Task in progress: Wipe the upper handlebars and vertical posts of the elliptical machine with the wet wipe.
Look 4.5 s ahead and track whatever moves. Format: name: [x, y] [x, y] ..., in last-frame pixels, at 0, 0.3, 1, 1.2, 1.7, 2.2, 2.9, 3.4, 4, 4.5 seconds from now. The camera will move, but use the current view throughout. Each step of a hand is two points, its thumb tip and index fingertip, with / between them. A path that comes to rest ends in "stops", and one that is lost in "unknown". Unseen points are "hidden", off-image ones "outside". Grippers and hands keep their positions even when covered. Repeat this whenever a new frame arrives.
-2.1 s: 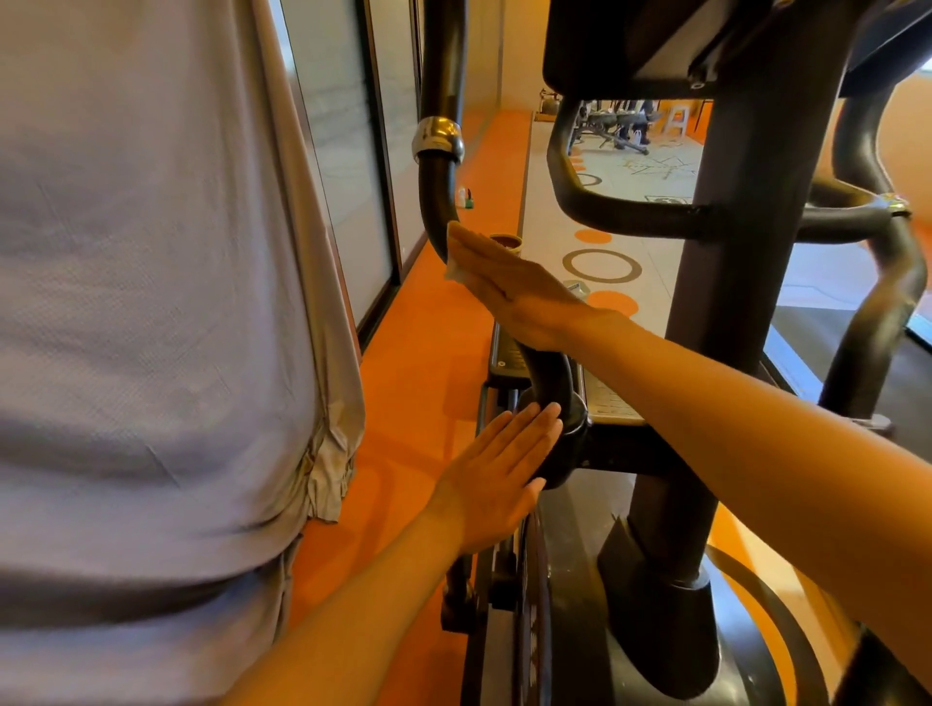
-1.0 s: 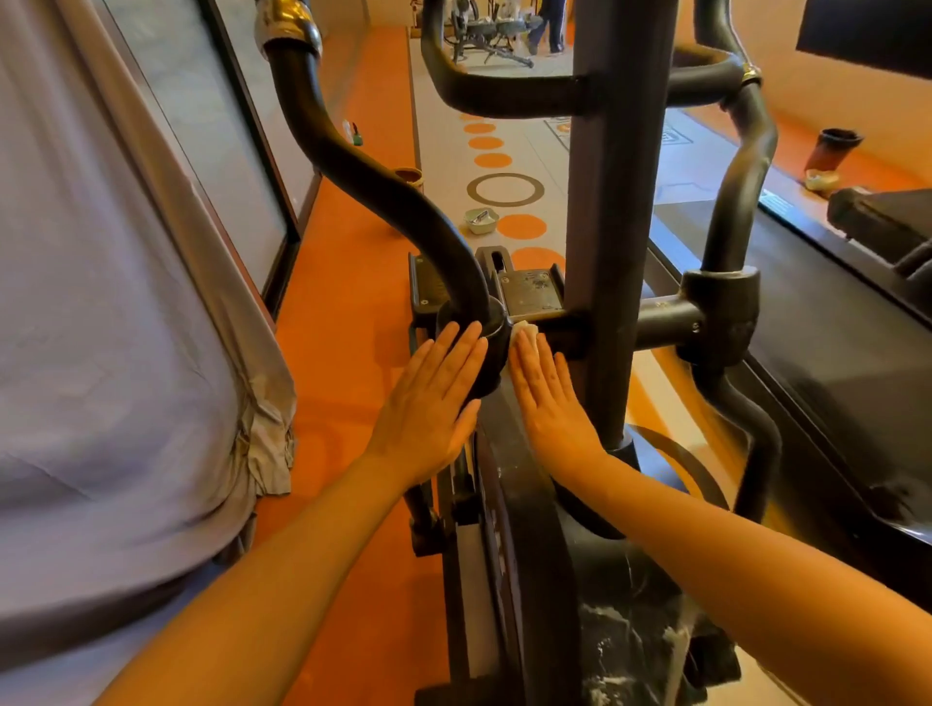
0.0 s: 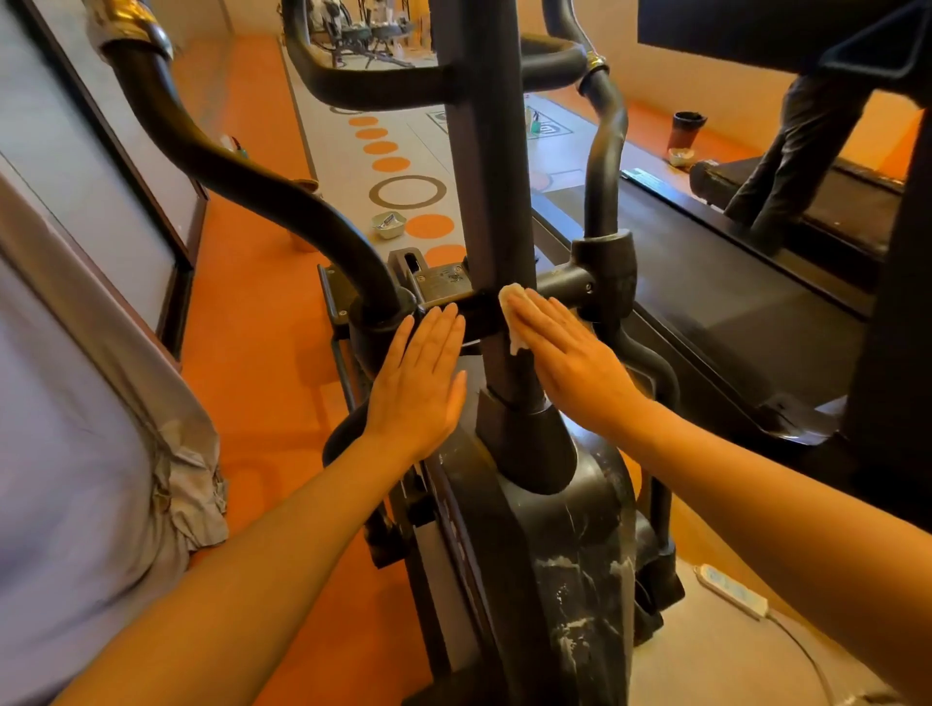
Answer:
white wet wipe: [514, 311] [529, 286] [535, 264] [567, 260] [534, 261] [532, 263] [541, 267] [570, 258] [560, 270] [540, 274]
left hand: [460, 370]/[454, 316] [497, 322]/[491, 264] [525, 310]/[515, 248] [532, 310]/[527, 245] [531, 310]/[523, 248] [529, 314]/[521, 252] [530, 313]/[525, 251] [530, 314]/[524, 251] [538, 309]/[524, 249] [539, 313]/[529, 250]
right hand: [533, 350]/[510, 305] [536, 339]/[523, 288] [537, 314]/[524, 277] [571, 304]/[561, 264] [544, 302]/[527, 270] [549, 302]/[527, 275] [559, 312]/[533, 279] [590, 306]/[567, 272] [587, 307]/[564, 279] [564, 322]/[540, 291]

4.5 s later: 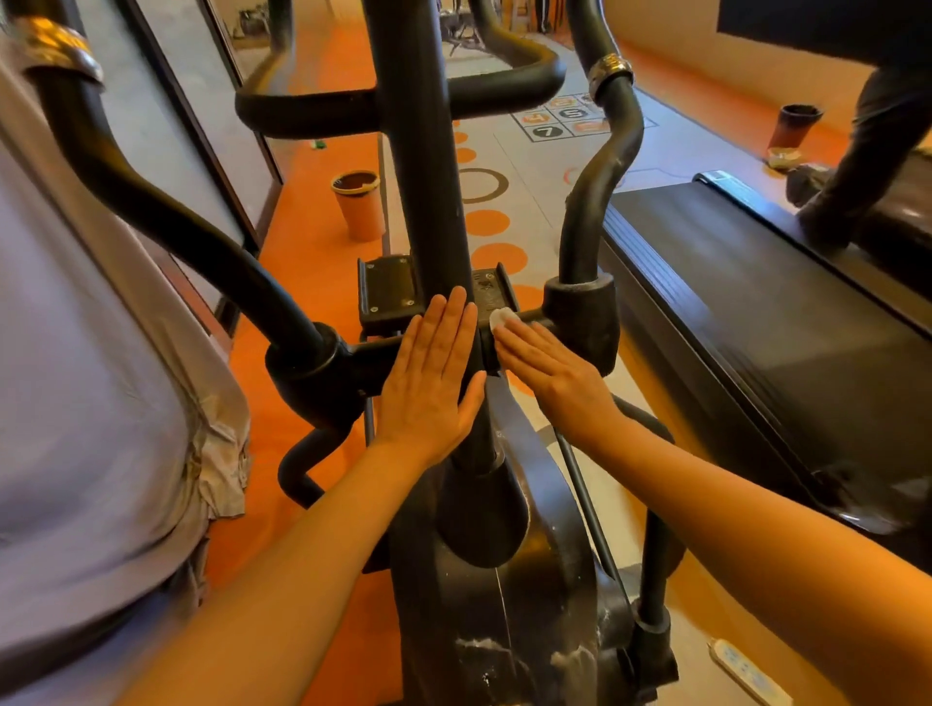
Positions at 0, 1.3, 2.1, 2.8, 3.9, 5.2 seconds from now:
white wet wipe: [501, 319] [570, 346] [604, 292] [596, 271] [622, 285] [606, 145]
left hand: [482, 369]/[467, 300] [527, 370]/[523, 319] [541, 373]/[523, 320] [545, 369]/[522, 319] [542, 367]/[519, 316] [556, 329]/[525, 298]
right hand: [526, 375]/[495, 340] [587, 406]/[567, 358] [596, 364]/[587, 305] [609, 312]/[579, 279] [621, 332]/[623, 274] [602, 164]/[576, 156]

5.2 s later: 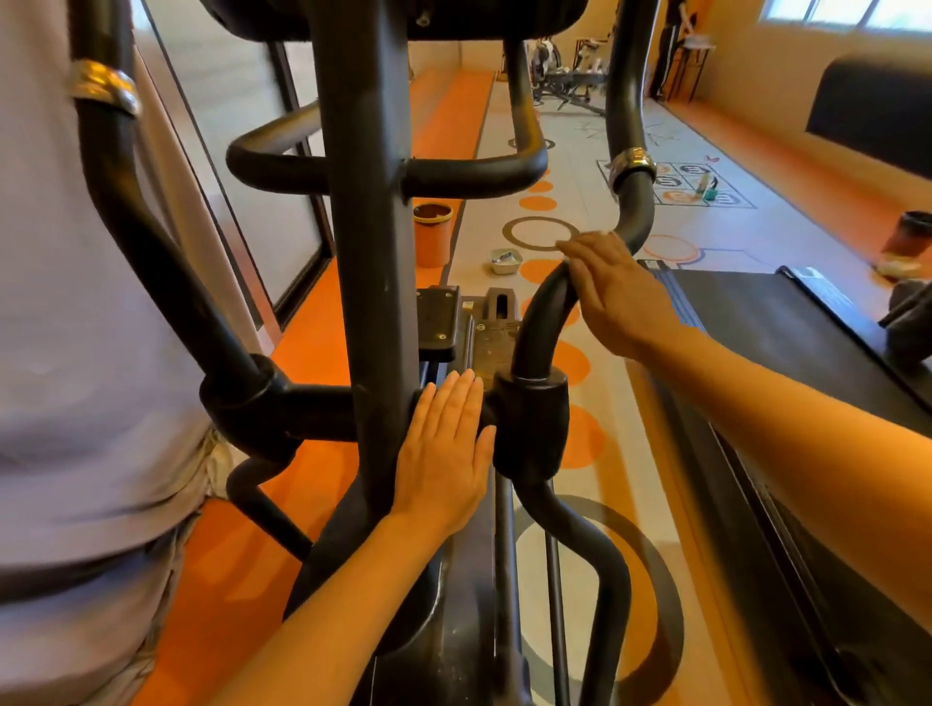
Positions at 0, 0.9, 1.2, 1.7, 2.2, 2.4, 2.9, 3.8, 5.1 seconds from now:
white wet wipe: [585, 240] [597, 254] [640, 221] [643, 226] [598, 256] [631, 220] [532, 296] [523, 329] [447, 627]
left hand: [490, 419]/[476, 377] [510, 414]/[497, 360] [513, 420]/[500, 359] [519, 419]/[504, 356] [526, 419]/[508, 358] [525, 423]/[510, 355] [525, 417]/[499, 363] [509, 425]/[483, 374] outside/[382, 646]
right hand: [573, 260]/[559, 245] [574, 306]/[566, 260] [622, 247]/[619, 211] [630, 253]/[624, 215] [587, 300]/[571, 252] [610, 249]/[596, 219] [539, 353]/[508, 329] [538, 394]/[506, 362] [467, 672]/[432, 628]

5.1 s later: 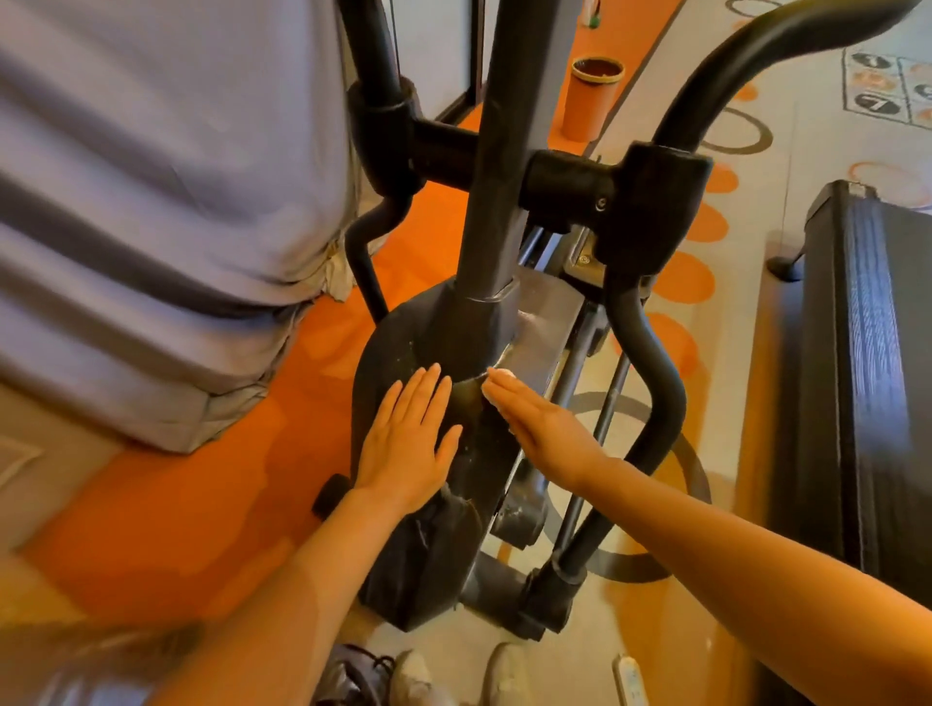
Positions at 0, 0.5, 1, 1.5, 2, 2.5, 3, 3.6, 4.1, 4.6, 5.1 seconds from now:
white wet wipe: [498, 380] [502, 360] [498, 373] [507, 346] [544, 345] [524, 337] [532, 328] [528, 333] [528, 343] [513, 360] [481, 399]
left hand: [455, 423]/[440, 379] [441, 428]/[433, 379] [446, 426]/[442, 377] [459, 414]/[453, 366] [477, 398]/[476, 352] [479, 393]/[477, 346] [478, 393]/[477, 345] [473, 393]/[473, 343] [475, 389]/[479, 344] [479, 385]/[477, 341] [439, 430]/[419, 383]
right hand: [504, 418]/[485, 377] [483, 374]/[506, 344] [484, 388]/[489, 358] [507, 349]/[498, 346] [533, 349]/[528, 344] [516, 357]/[511, 330] [516, 335]/[516, 318] [521, 349]/[516, 326] [522, 360]/[516, 335] [506, 388]/[499, 354] [479, 437]/[466, 398]

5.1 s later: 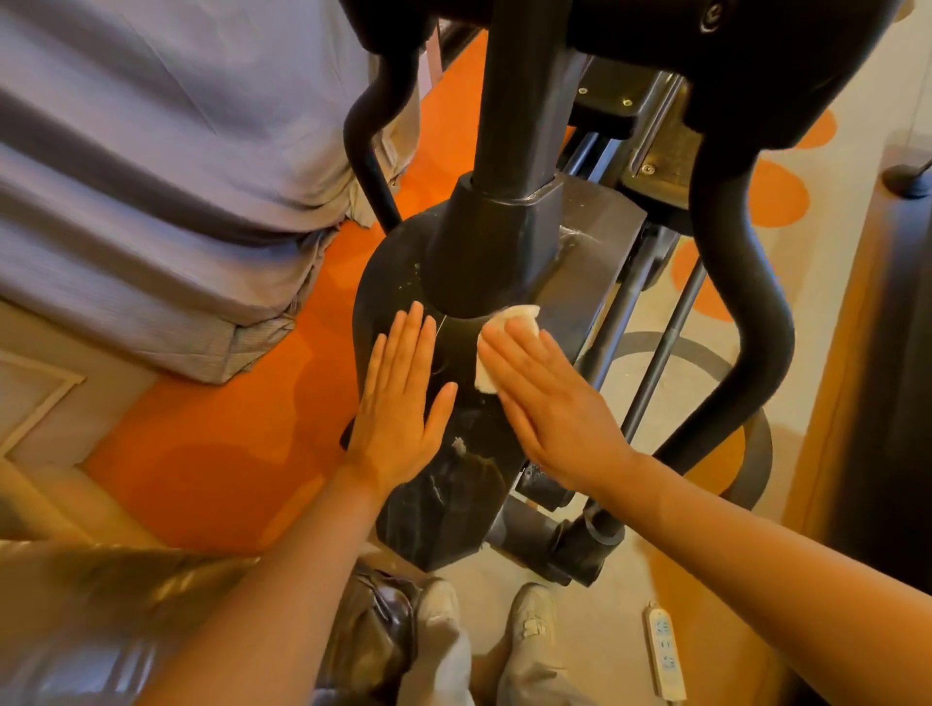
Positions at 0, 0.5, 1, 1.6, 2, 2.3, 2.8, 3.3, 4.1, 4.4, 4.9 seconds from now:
white wet wipe: [505, 338] [393, 287] [417, 319] [387, 276] [425, 338] [420, 338] [450, 416] [446, 452] [489, 454] [496, 447] [495, 456]
left hand: [451, 376]/[426, 315] [426, 400]/[389, 333] [419, 411]/[383, 340] [419, 402]/[385, 334] [415, 409]/[379, 338] [426, 420]/[383, 342] [429, 419]/[401, 355] [418, 435]/[405, 395] [433, 460]/[422, 423] [435, 464]/[424, 427] [440, 469]/[429, 433]
right hand: [502, 387]/[487, 336] [386, 329]/[387, 278] [409, 369]/[408, 315] [360, 310]/[395, 262] [418, 387]/[423, 332] [410, 386]/[412, 327] [457, 463]/[442, 410] [453, 492]/[435, 450] [465, 490]/[474, 450] [463, 480]/[486, 435] [473, 488]/[484, 448]

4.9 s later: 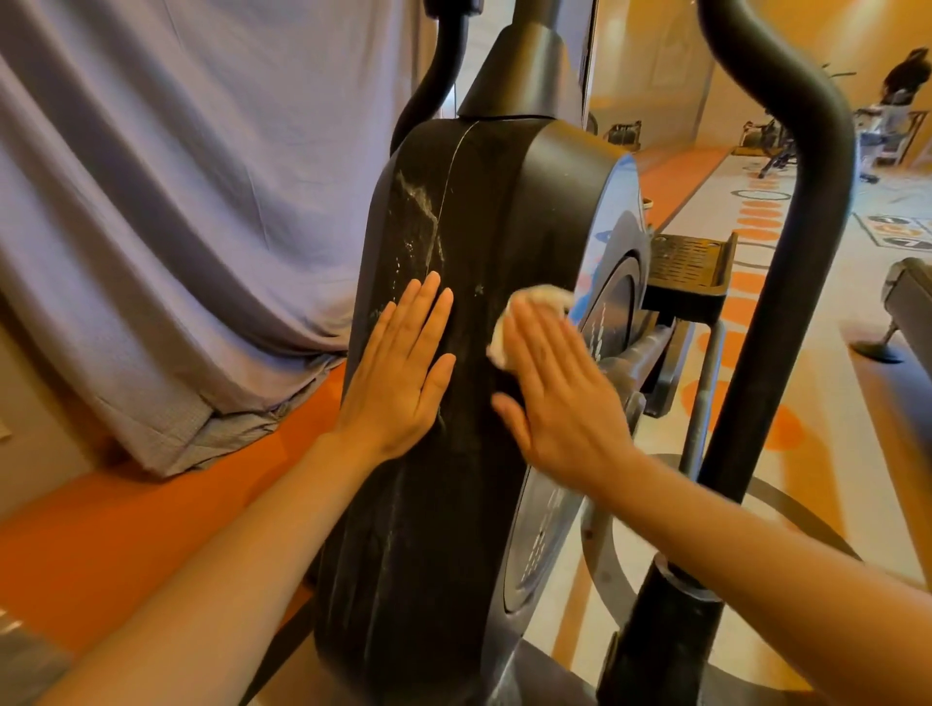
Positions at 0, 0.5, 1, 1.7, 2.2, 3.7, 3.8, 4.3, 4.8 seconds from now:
white wet wipe: [529, 319] [539, 355] [537, 337] [554, 357] [560, 313] [470, 166] [466, 156] [454, 127] [405, 221]
left hand: [450, 353]/[443, 289] [451, 355]/[443, 290] [451, 353]/[443, 289] [451, 351]/[441, 289] [452, 351]/[443, 290] [418, 404]/[391, 346] [416, 404]/[388, 346] [410, 411]/[382, 352] [406, 415]/[375, 356]
right hand: [494, 385]/[514, 312] [497, 414]/[524, 343] [500, 391]/[528, 321] [500, 415]/[541, 344] [497, 380]/[535, 304] [433, 236]/[415, 207] [415, 228]/[403, 185] [413, 174]/[400, 133] [387, 266]/[350, 229]

